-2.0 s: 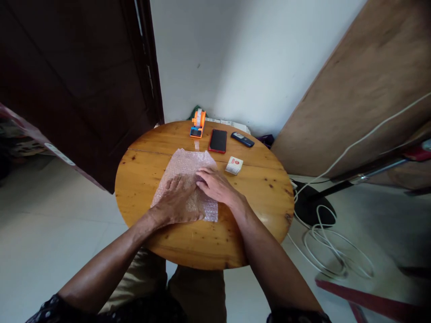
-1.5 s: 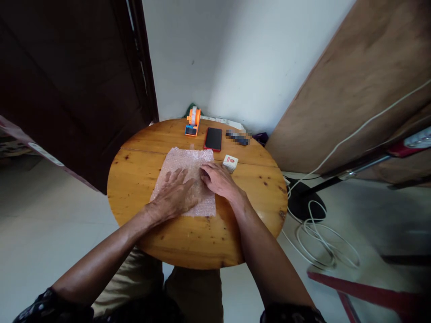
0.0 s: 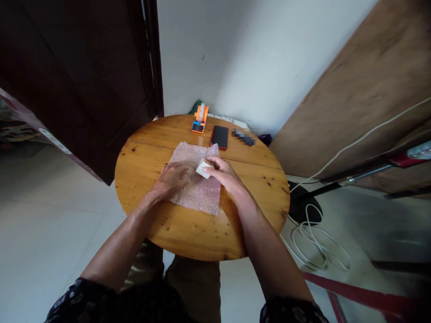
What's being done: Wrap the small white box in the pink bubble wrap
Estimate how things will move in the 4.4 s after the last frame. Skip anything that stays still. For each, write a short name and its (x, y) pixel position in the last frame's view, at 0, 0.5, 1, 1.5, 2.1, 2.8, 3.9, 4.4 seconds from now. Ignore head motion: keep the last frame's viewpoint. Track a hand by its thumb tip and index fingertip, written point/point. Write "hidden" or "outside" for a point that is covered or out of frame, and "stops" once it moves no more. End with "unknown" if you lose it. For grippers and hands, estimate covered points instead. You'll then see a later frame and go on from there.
small white box: (204, 168) (200, 166) (194, 171) (195, 172) (199, 171) stops
pink bubble wrap sheet: (193, 178) (193, 178) (193, 178) (191, 172) (191, 169) (199, 164) stops
left hand: (187, 178)/(192, 174) (189, 182)/(191, 163) (185, 182)/(189, 164) (186, 182)/(191, 166) (176, 204)/(181, 189) (191, 165)/(189, 166) (196, 171)/(191, 170) (192, 169)/(189, 164)
right hand: (203, 169)/(203, 160) (200, 172)/(202, 164) (198, 180)/(197, 169) (199, 181)/(197, 171) (206, 166)/(205, 170) (215, 173)/(216, 176) (210, 169)/(206, 162) (194, 179)/(192, 178)

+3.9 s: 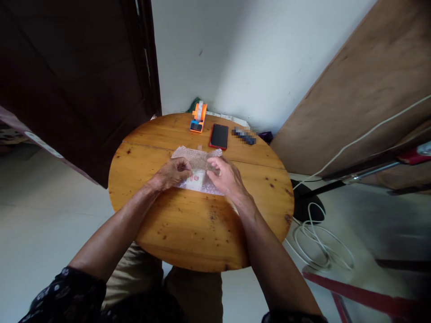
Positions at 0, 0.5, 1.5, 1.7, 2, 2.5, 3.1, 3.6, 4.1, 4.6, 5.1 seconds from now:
pink bubble wrap sheet: (197, 171) (195, 168) (198, 166) (204, 165) (203, 168) (203, 172) (203, 172) (196, 170) stops
left hand: (193, 174)/(188, 173) (189, 172)/(186, 166) (183, 173)/(182, 173) (191, 177)/(193, 176) (192, 180)/(194, 184) (195, 180)/(201, 174) (197, 180)/(200, 175) (198, 180)/(201, 177) (194, 176)/(195, 161) (192, 180)/(199, 165) (193, 181)/(201, 173)
right hand: (208, 171)/(204, 164) (191, 183)/(189, 181) (187, 184)/(186, 175) (191, 183)/(189, 165) (205, 178)/(195, 165) (215, 171)/(221, 168) (208, 177)/(217, 163) (201, 170)/(206, 159) (197, 184)/(195, 160) (207, 173)/(206, 159) (206, 168)/(210, 169)

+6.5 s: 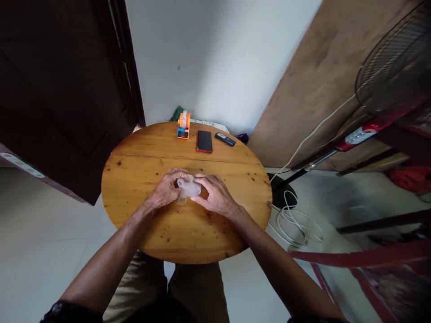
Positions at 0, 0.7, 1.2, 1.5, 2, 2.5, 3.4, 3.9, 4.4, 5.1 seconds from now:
pink bubble wrap sheet: (189, 187) (191, 180) (191, 178) (191, 178) (189, 179) (191, 181) (190, 184) stops
left hand: (183, 190)/(189, 182) (191, 185)/(189, 167) (192, 184)/(185, 164) (192, 185)/(185, 164) (193, 184)/(187, 165) (193, 184)/(191, 169) (195, 184)/(192, 178) (189, 177)/(187, 172) (190, 180)/(183, 165) (189, 180)/(182, 165)
right hand: (193, 195)/(192, 182) (195, 181)/(192, 181) (201, 177)/(203, 172) (195, 182)/(190, 176) (195, 182)/(185, 177) (194, 184)/(196, 169) (194, 193)/(195, 181) (189, 187)/(189, 183) (191, 179)/(187, 176) (188, 171)/(184, 174)

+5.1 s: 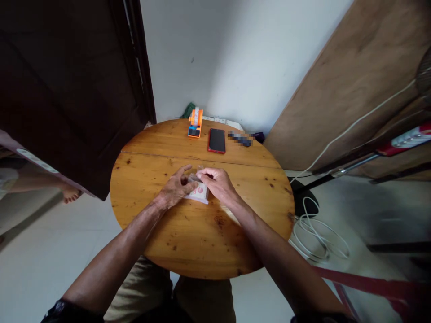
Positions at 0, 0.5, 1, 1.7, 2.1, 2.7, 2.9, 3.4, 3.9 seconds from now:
left hand: (199, 184)/(192, 166) (198, 181)/(195, 169) (195, 181)/(194, 172) (194, 181)/(195, 174) (194, 181)/(195, 178) (194, 181)/(195, 174) (194, 181)/(194, 174) (183, 174)/(184, 172) (183, 174)/(183, 173)
right hand: (198, 174)/(194, 177) (202, 180)/(193, 184) (200, 181)/(195, 185) (203, 188)/(197, 189) (204, 187)/(194, 186) (202, 188)/(193, 187) (204, 186)/(196, 186) (213, 175)/(210, 175) (204, 185)/(202, 181)

